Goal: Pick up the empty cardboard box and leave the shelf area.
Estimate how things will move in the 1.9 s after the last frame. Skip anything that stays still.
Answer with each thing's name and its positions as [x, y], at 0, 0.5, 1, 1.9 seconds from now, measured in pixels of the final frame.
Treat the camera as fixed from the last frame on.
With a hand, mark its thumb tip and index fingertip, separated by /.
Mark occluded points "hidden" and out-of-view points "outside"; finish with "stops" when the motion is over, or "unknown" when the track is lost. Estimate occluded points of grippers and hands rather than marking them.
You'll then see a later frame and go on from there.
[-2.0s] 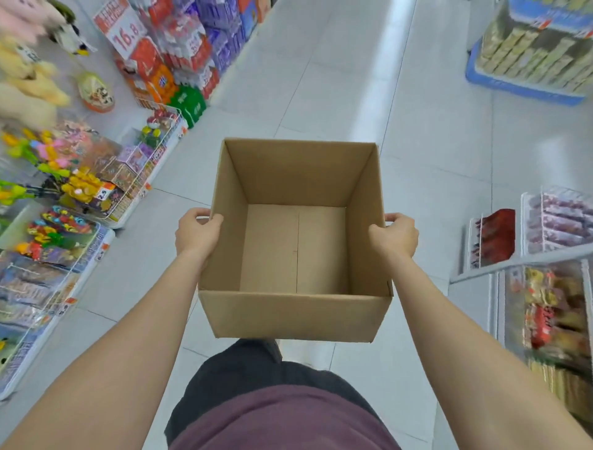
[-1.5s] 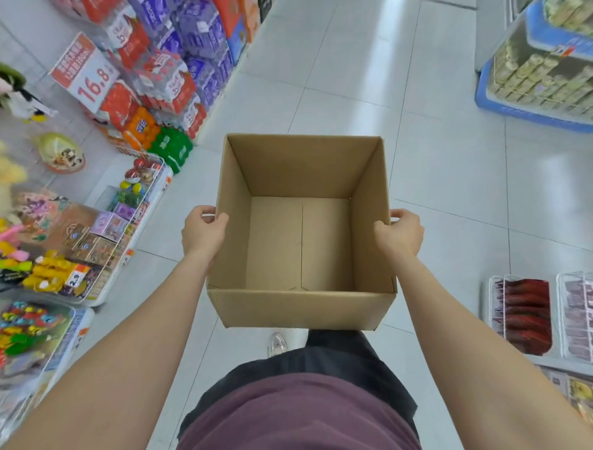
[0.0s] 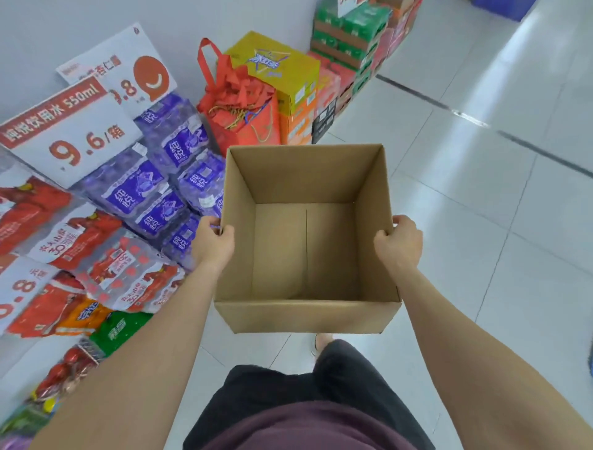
empty brown cardboard box: [307, 239] [303, 154] [301, 151] [312, 186]
left hand: [226, 228]/[222, 224] [247, 170]/[242, 171] [290, 197]/[284, 198] [293, 216]/[286, 216]
right hand: [388, 235]/[389, 224] [356, 132]/[355, 124] [353, 139]/[352, 132] [340, 165]/[336, 160]

